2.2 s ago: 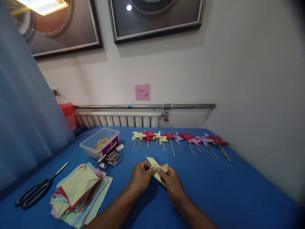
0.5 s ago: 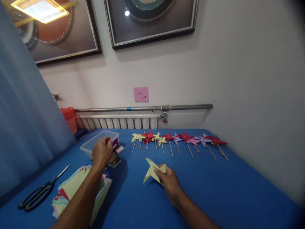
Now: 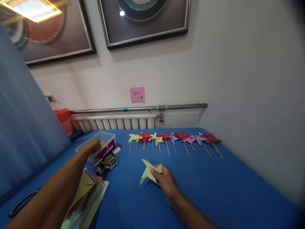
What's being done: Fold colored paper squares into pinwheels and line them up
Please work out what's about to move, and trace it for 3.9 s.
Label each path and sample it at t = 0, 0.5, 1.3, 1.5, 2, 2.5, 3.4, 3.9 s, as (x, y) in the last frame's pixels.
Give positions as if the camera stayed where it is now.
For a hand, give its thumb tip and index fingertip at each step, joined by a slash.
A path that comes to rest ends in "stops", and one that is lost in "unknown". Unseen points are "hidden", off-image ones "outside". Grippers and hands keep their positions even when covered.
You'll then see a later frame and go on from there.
yellow paper pinwheel: (151, 170) (151, 171) (151, 167) (151, 168) (153, 168) (154, 168) (154, 167) (147, 160)
right hand: (150, 168)/(153, 169) (150, 168)/(152, 168) (153, 165)/(156, 165) (153, 165)/(155, 166) (153, 166)/(156, 166) (154, 165)/(157, 166) (155, 165)/(158, 166) (154, 163)/(156, 164)

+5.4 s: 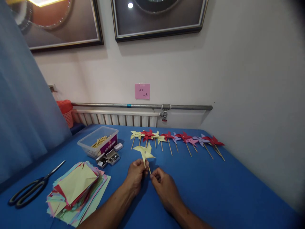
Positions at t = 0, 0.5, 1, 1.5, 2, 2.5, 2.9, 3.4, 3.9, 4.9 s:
yellow paper pinwheel: (145, 152) (149, 149) (179, 136) (198, 138) stops
thin wooden stick: (150, 170) (153, 164) (183, 148) (201, 147) (207, 152) stops
left hand: (151, 161)/(147, 165) (152, 166)/(149, 170) (155, 178)/(157, 181) (155, 179)/(157, 182) (155, 179)/(157, 181) (152, 177)/(153, 181) (151, 178)/(152, 181) (150, 178)/(152, 181) (150, 179)/(152, 181) (78, 190)/(77, 184)
right hand: (152, 175)/(151, 179) (156, 170)/(156, 175) (185, 152)/(184, 156) (205, 150)/(204, 154) (175, 161)/(176, 167) (152, 174)/(154, 185) (151, 176)/(152, 184) (151, 176)/(152, 184) (151, 176)/(151, 184) (149, 177)/(156, 187)

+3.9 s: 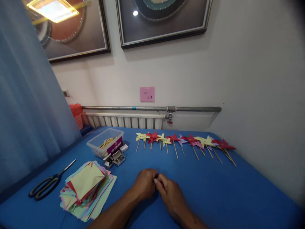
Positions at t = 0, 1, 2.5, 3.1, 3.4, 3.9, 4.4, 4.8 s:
pale yellow slit paper sheet: (86, 179) (90, 176) (158, 171) (158, 176) (157, 181) stops
left hand: (154, 181)/(157, 183) (87, 187)/(86, 182) (148, 164)/(149, 163) (155, 167)/(149, 169) (156, 170)/(151, 170) (156, 168)/(150, 170) (154, 166)/(150, 171) (153, 163)/(151, 170)
right hand: (156, 178)/(156, 186) (154, 178)/(161, 189) (162, 166)/(156, 163) (158, 171)/(156, 166) (155, 175)/(154, 172) (156, 176)/(155, 174) (155, 177)/(155, 178) (155, 176)/(154, 176)

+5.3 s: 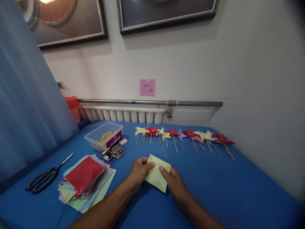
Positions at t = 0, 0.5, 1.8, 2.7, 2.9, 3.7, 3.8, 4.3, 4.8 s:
left hand: (158, 162)/(152, 166) (156, 161)/(151, 164) (155, 169)/(159, 172) (157, 167)/(154, 170) (157, 167)/(153, 170) (158, 167)/(154, 169) (158, 168)/(154, 169) (158, 168)/(153, 169) (160, 169)/(154, 171)

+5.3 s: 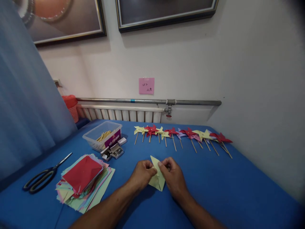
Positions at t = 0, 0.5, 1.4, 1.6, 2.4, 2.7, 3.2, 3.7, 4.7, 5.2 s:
pale yellow slit paper sheet: (158, 173) (155, 170) (156, 173) (156, 172) (156, 172) (156, 172) (157, 172) (152, 165) (152, 164) (156, 167)
left hand: (158, 169)/(153, 170) (154, 168)/(150, 167) (155, 169)/(152, 168) (155, 169)/(152, 168) (158, 162)/(153, 168) (157, 161)/(153, 168) (157, 167)/(152, 169) (152, 163)/(148, 164) (151, 160)/(148, 162) (155, 164)/(151, 166)
right hand: (159, 161)/(162, 166) (165, 156)/(159, 160) (155, 163)/(156, 171) (155, 163)/(156, 172) (157, 162)/(159, 173) (156, 163)/(158, 173) (156, 163)/(157, 172) (156, 165)/(153, 166) (157, 163)/(151, 167) (156, 163)/(152, 165)

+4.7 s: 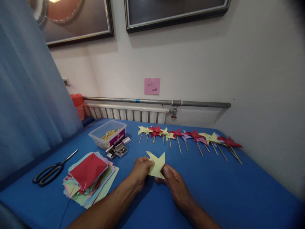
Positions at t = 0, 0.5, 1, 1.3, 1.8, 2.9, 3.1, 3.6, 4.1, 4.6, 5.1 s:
pale yellow slit paper sheet: (156, 165) (161, 169) (158, 166) (158, 168) (158, 168) (161, 170) (161, 170) (160, 171) (160, 171) (150, 160) (155, 163)
left hand: (156, 161)/(152, 163) (160, 165)/(155, 167) (157, 163)/(154, 164) (158, 164)/(154, 165) (158, 165)/(154, 167) (162, 168)/(158, 170) (162, 169)/(158, 169) (162, 170)/(158, 170) (162, 171)/(160, 169) (152, 158)/(147, 159) (158, 162)/(155, 162)
right hand: (163, 165)/(155, 168) (161, 164)/(157, 166) (163, 167)/(162, 158) (163, 167)/(159, 166) (163, 167)/(161, 172) (162, 168)/(164, 166) (162, 169)/(164, 165) (161, 170)/(162, 165) (163, 166)/(164, 154) (158, 177)/(157, 165) (158, 174)/(154, 170)

